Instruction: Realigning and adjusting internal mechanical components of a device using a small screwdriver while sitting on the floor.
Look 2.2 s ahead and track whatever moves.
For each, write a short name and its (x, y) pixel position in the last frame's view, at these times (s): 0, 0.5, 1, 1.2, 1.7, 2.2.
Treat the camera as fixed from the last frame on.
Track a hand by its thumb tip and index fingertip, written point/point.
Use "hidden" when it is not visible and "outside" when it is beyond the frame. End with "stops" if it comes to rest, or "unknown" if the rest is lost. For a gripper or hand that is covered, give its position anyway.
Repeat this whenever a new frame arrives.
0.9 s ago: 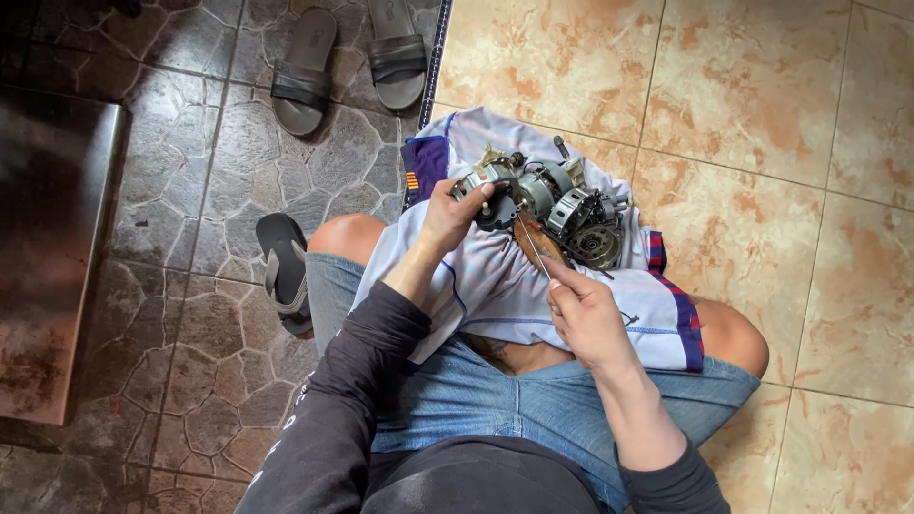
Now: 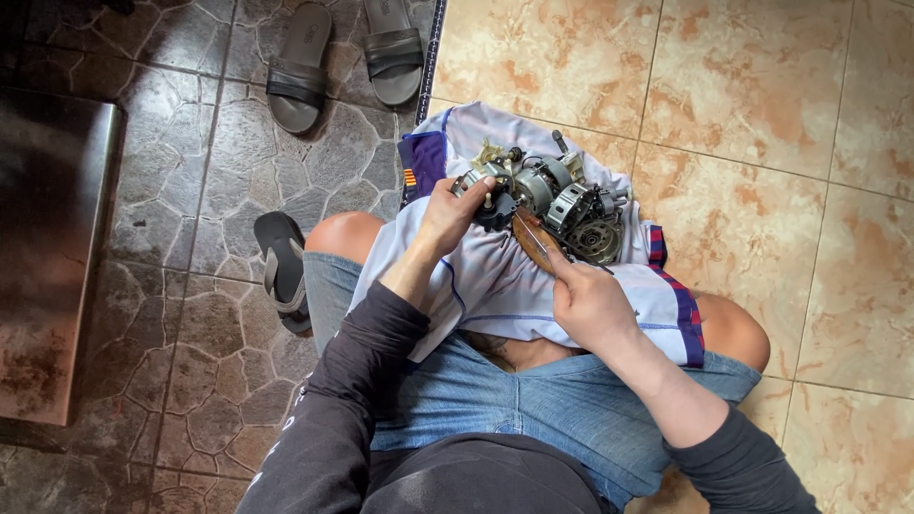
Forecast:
thin metal screwdriver: (540, 244) (532, 241) (587, 253) (569, 258) (546, 251) (563, 263)
left hand: (495, 183)/(490, 204) (485, 170)/(481, 192) (449, 137)/(492, 166) (449, 138)/(493, 164) (458, 149)/(490, 165) (478, 167)/(488, 181)
right hand: (562, 279)/(544, 249) (561, 277)/(546, 241) (590, 276)/(580, 233) (581, 281)/(569, 249) (569, 286)/(555, 260) (564, 283)/(558, 264)

